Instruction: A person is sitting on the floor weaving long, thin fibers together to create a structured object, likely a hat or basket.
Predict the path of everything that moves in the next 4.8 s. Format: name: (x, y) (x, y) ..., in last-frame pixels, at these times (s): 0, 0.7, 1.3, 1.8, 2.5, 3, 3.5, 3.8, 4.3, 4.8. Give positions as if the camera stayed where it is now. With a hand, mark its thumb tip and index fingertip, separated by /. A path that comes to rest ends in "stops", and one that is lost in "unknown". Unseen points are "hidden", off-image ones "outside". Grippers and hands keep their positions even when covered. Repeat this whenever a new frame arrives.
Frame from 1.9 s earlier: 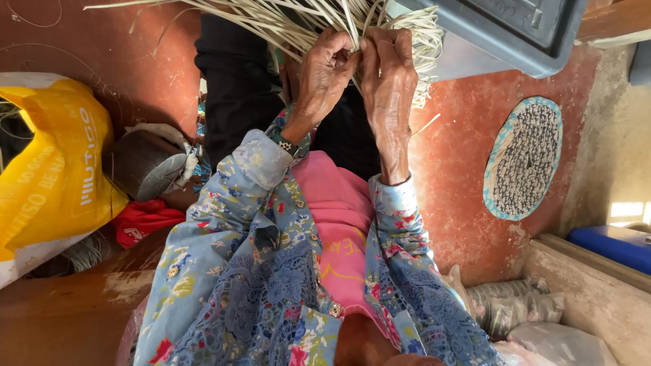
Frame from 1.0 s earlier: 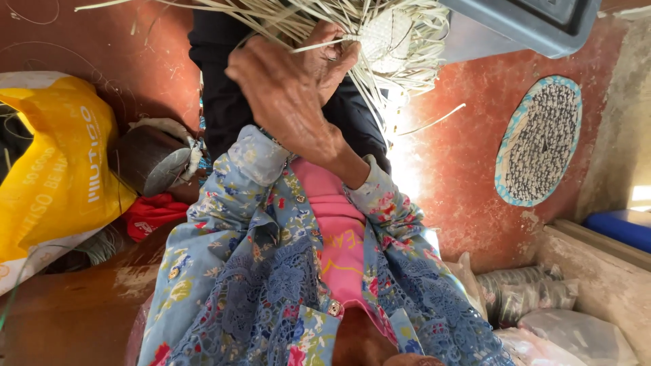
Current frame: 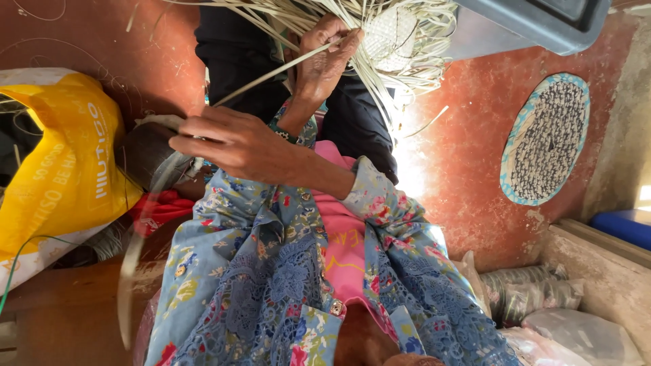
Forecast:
woven straw piece with long loose fibers: (389, 37) (380, 31) (364, 30) (359, 44) (363, 52) (363, 47) (365, 45) (370, 46) (373, 51) (360, 49)
left hand: (359, 33)/(347, 43) (354, 32)/(343, 47) (332, 26)/(321, 43) (320, 99)/(301, 58) (327, 36)/(316, 50) (325, 40)/(314, 53) (326, 39)/(309, 53) (328, 39)/(311, 46) (345, 33)/(337, 39) (333, 37)/(309, 46)
right hand: (196, 142)/(176, 135) (361, 79)/(387, 50) (324, 79)/(369, 37) (331, 75)/(374, 43) (336, 100)/(378, 53) (349, 30)/(351, 34) (347, 36)/(345, 31) (381, 40)/(377, 60) (402, 50)/(394, 63) (362, 53)/(352, 59)

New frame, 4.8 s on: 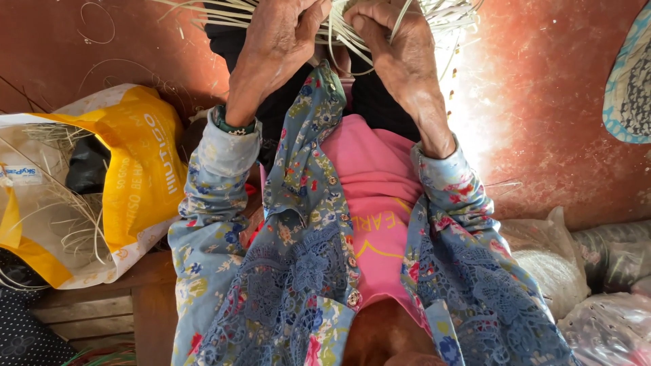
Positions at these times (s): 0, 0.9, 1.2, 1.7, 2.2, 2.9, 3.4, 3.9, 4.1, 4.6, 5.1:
left hand: (322, 2)/(294, 23) (320, 5)/(313, 27) (327, 1)/(314, 25) (327, 6)/(313, 28) (328, 2)/(312, 26) (331, 9)/(326, 15) (332, 1)/(313, 23) (326, 9)/(321, 24) (330, 6)/(332, 14) outside/(323, 19) outside/(332, 9)
right hand: (356, 14)/(345, 25) (357, 24)/(352, 32) (349, 27)/(341, 35) (354, 25)/(343, 30) (353, 29)/(345, 30) outside unknown

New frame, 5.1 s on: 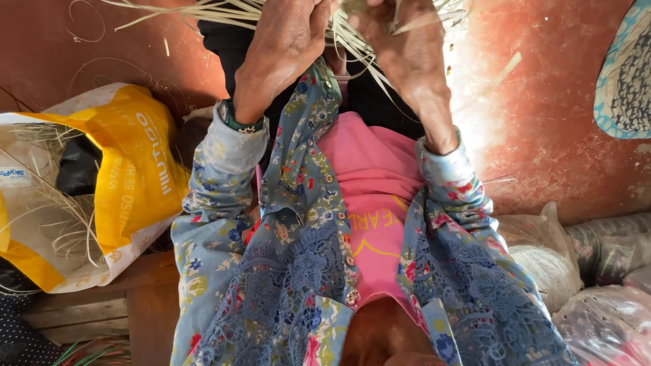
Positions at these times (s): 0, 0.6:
right hand: (354, 17)/(376, 5) (358, 26)/(369, 36)

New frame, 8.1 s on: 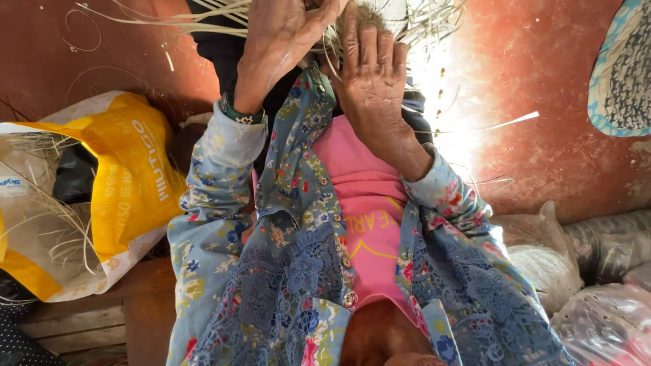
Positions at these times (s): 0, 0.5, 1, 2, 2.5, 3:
right hand: (319, 54)/(357, 10) (354, 53)/(349, 17) (302, 84)/(346, 14) (343, 12)/(350, 20) (346, 4)/(379, 9) outside/(349, 13)

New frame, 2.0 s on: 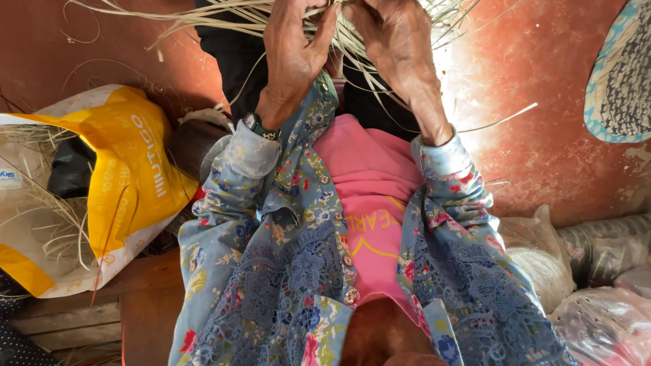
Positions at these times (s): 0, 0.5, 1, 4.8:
left hand: (335, 6)/(326, 3) (341, 12)/outside (337, 5)/outside (314, 6)/(306, 11)
right hand: (351, 11)/(359, 19) (355, 3)/(388, 8) outside/(358, 12) (362, 77)/(338, 35)

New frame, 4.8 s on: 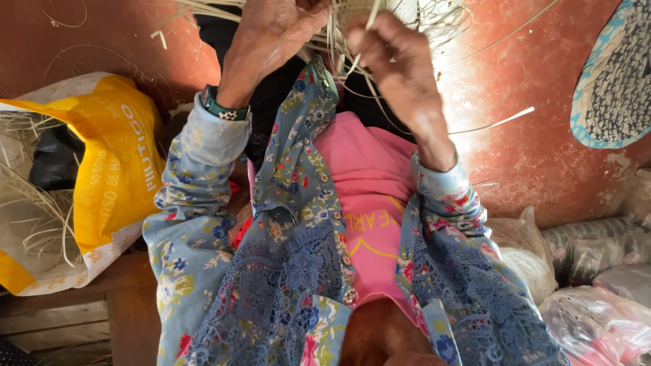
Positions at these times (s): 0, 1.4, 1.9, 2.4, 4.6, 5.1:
woven straw piece with long loose fibers: (370, 12) (364, 16) (368, 17) (369, 18) (364, 22) (362, 26)
left hand: (325, 4)/(317, 9) (327, 6)/(306, 25) unknown
right hand: (374, 79)/(351, 36) outside/(343, 10) (334, 32)/(339, 43) (350, 23)/(356, 41) unknown

